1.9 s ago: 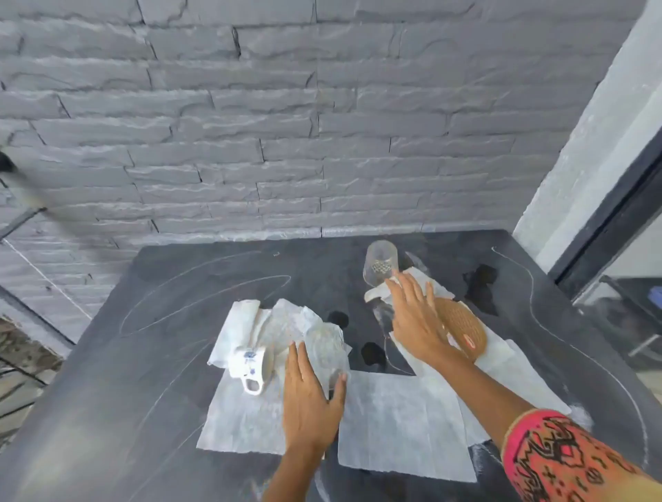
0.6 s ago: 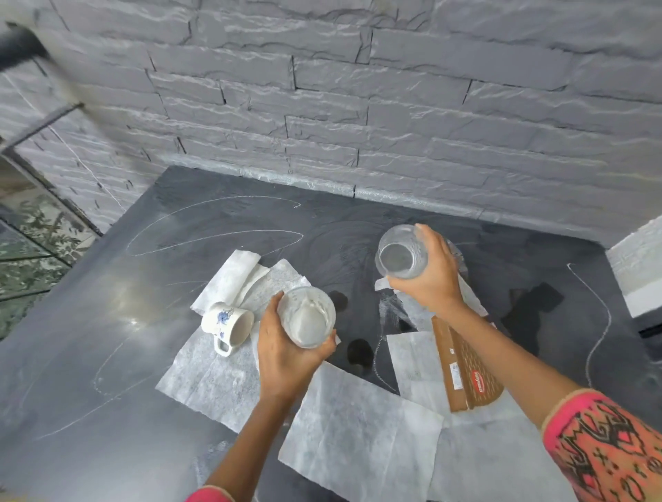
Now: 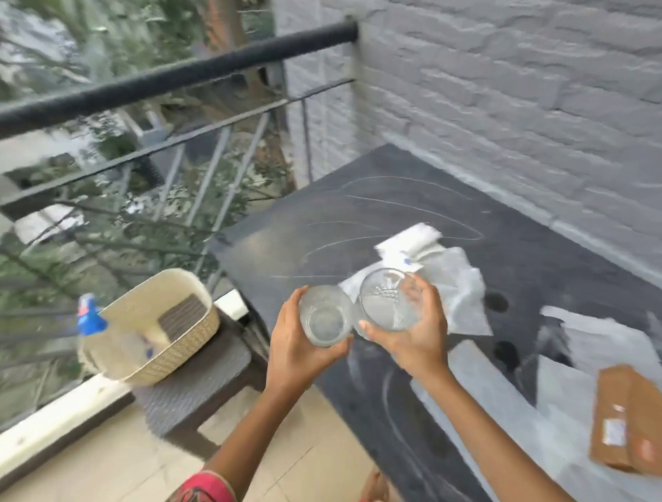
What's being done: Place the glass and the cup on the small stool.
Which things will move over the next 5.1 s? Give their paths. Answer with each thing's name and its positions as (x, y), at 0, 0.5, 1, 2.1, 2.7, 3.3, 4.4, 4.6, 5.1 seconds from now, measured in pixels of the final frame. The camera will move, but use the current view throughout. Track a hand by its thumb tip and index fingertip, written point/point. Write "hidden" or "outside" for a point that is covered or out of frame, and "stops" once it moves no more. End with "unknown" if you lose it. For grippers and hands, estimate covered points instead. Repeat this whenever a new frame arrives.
clear drinking glass: (325, 315) (77, 434) (124, 412) (135, 405) stops
clear patterned drinking glass: (388, 300) (167, 393) (177, 390) stops
brown tissue holder: (626, 419) (626, 419) (626, 419) (626, 419) (626, 419) (626, 419) (600, 400) (591, 363) (392, 226)
left hand: (342, 343)/(301, 292) (106, 449)/(69, 412) (142, 420)/(112, 400) (125, 403)/(89, 377) (225, 249)/(213, 200) (538, 316)/(552, 265) (581, 400)/(589, 361) (572, 366)/(563, 336) (375, 221)/(386, 226)
right hand: (347, 329)/(389, 280) (135, 429)/(175, 367) (154, 417)/(179, 369) (138, 372)/(167, 335) (253, 246)/(297, 213) (626, 354)/outside (622, 401)/(642, 420) (596, 363)/(630, 380) (373, 226)/(408, 212)

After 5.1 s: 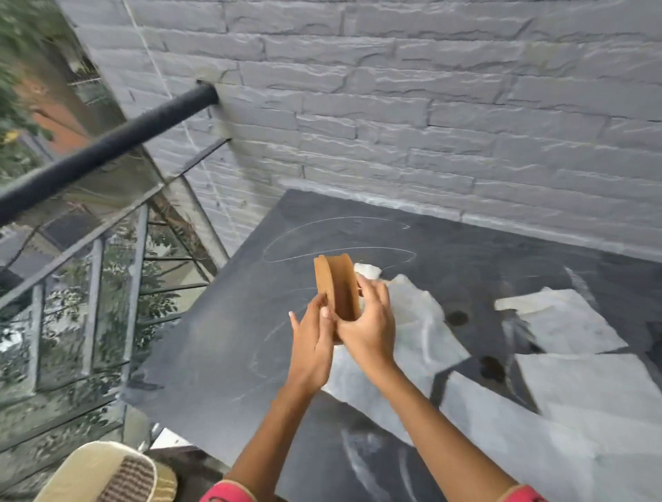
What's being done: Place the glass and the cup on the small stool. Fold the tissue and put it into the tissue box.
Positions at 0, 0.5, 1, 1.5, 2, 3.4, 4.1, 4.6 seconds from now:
white cup with blue flower: (361, 330) (361, 330) (361, 330) (362, 326) (311, 368) outside outside hidden
brown tissue holder: (337, 290) (259, 307) (256, 317) stops
left hand: (323, 306)/(334, 297) (223, 301)/(247, 298) (255, 296)/(249, 276) (358, 346)/(342, 318) (302, 398)/(287, 364) outside (193, 450)/(213, 409) (397, 356)/(403, 335)
right hand: (322, 307)/(350, 276) (225, 315)/(264, 292) (272, 312)/(298, 290) (353, 343)/(374, 312) (300, 393)/(309, 351) outside (233, 431)/(246, 393) (445, 390)/(468, 362)

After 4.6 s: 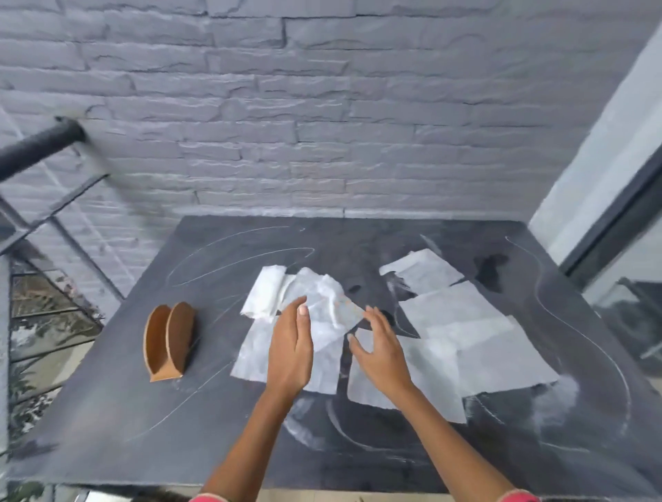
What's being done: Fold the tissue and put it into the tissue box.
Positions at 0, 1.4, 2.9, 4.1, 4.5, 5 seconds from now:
white tissue stack: (414, 375) (368, 365) (377, 332) (365, 326) stops
square white tissue: (496, 357) (496, 357) (496, 357) (409, 311) hidden hidden
left hand: (300, 306)/(307, 296) (347, 325)/(359, 331) (352, 298)/(380, 309) (354, 292)/(380, 297) (345, 290)/(362, 290) (339, 292)/(355, 293)
right hand: (349, 334)/(361, 308) (421, 343)/(435, 326) (358, 316)/(360, 300) (368, 297)/(369, 287) (401, 291)/(399, 273) (435, 289)/(436, 294)

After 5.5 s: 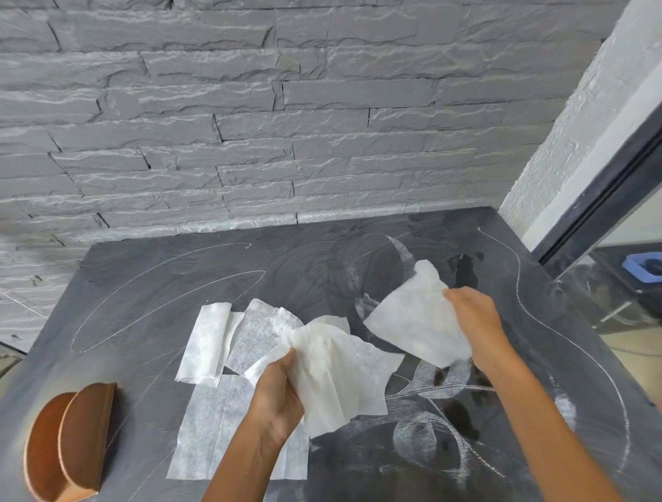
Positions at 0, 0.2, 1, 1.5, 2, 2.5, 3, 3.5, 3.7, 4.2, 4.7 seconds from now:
white tissue stack: (336, 375) (335, 382) (330, 403) (210, 408) (177, 447) (187, 444) (199, 444) (234, 427) (259, 426) (294, 426) (306, 427)
creased white tissue: (419, 316) (457, 332) hidden hidden hidden hidden hidden hidden hidden hidden hidden
crumpled white tissue: (261, 334) (261, 334) (261, 334) (261, 334) (261, 334) (266, 358) (268, 357) (326, 365) (357, 356) (388, 372) (393, 364)
thin white tissue: (210, 430) (210, 430) (210, 430) (210, 430) (210, 430) (210, 430) (294, 427) hidden hidden hidden (430, 364)
left hand: (295, 351)/(317, 347) (298, 355)/(318, 352) (292, 359)/(328, 374) (160, 402)/(190, 393) (132, 434)/(161, 426) (153, 429)/(182, 420) (165, 431)/(197, 418) (186, 419)/(215, 409) (205, 413)/(231, 399) (244, 393)/(262, 385) (261, 382)/(278, 384)
right hand: (446, 292)/(446, 304) (458, 299)/(456, 318) (297, 395)/(289, 374) (318, 379)/(309, 365) (302, 371)/(304, 370) (310, 361)/(305, 357) (312, 348)/(321, 357) (333, 300)/(344, 310) (354, 287)/(365, 298) (389, 303)/(394, 316) (376, 341)/(372, 354)

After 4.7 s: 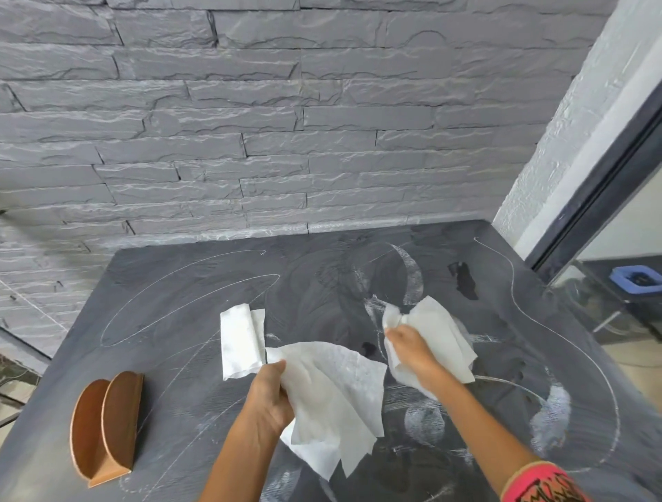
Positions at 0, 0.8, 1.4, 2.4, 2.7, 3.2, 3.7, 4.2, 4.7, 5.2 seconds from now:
white tissue stack: (329, 404) (329, 398) (325, 398) (320, 391) (318, 393) (313, 392) (291, 377) (218, 418) (198, 424) (196, 401)
crumpled white tissue: (405, 347) (400, 371) (404, 309) hidden hidden hidden hidden hidden hidden hidden
thin white tissue: (440, 342) (432, 352) (415, 372) (415, 372) (414, 356) (396, 352) hidden hidden hidden hidden
folded white tissue: (242, 341) (242, 341) (242, 341) (242, 341) (242, 341) (242, 341) (242, 341) (242, 341) (224, 333) (286, 313)
left hand: (287, 365)/(304, 365) (290, 362)/(304, 363) (289, 358)/(302, 356) (300, 358)/(326, 361) (290, 362)/(309, 360) (283, 364)/(302, 361) (242, 353)/(281, 353) (182, 403)/(209, 391) (157, 412)/(180, 401) (170, 380)/(198, 375)
right hand: (387, 332)/(384, 343) (387, 352)/(395, 366) (398, 312)/(386, 318) (323, 369)/(314, 348) (382, 389)/(384, 352) (382, 342)/(373, 342) (245, 382)/(255, 352) (265, 333)/(266, 346) (249, 333)/(254, 338) (318, 287)/(323, 294)

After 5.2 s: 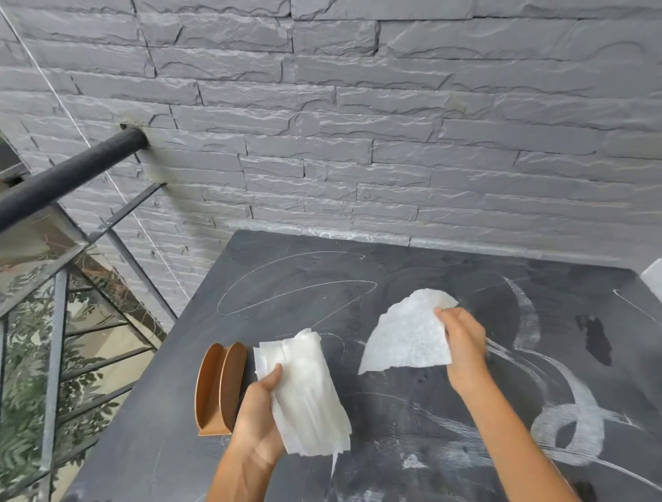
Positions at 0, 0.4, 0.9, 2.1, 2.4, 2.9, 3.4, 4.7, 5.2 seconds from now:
white tissue stack: (306, 393) (342, 383) (377, 399) (415, 379) (422, 363) (402, 367) (260, 390) (216, 377) (203, 375)
folded white tissue: (409, 333) (405, 353) hidden hidden hidden hidden hidden hidden hidden
left hand: (286, 366)/(311, 369) (325, 350)/(353, 356) (367, 351)/(395, 369) (387, 351)/(376, 311) (392, 363)/(393, 330) (375, 374)/(369, 340) (243, 373)/(248, 355) (231, 343)/(234, 337) (191, 349)/(206, 353)
right hand: (433, 311)/(441, 321) (381, 332)/(388, 338) (378, 353)/(371, 346) (446, 381)/(465, 349) (449, 375)/(455, 338) (433, 337)/(441, 341) (288, 401)/(288, 374) (203, 444)/(197, 429) (206, 383)/(231, 363)

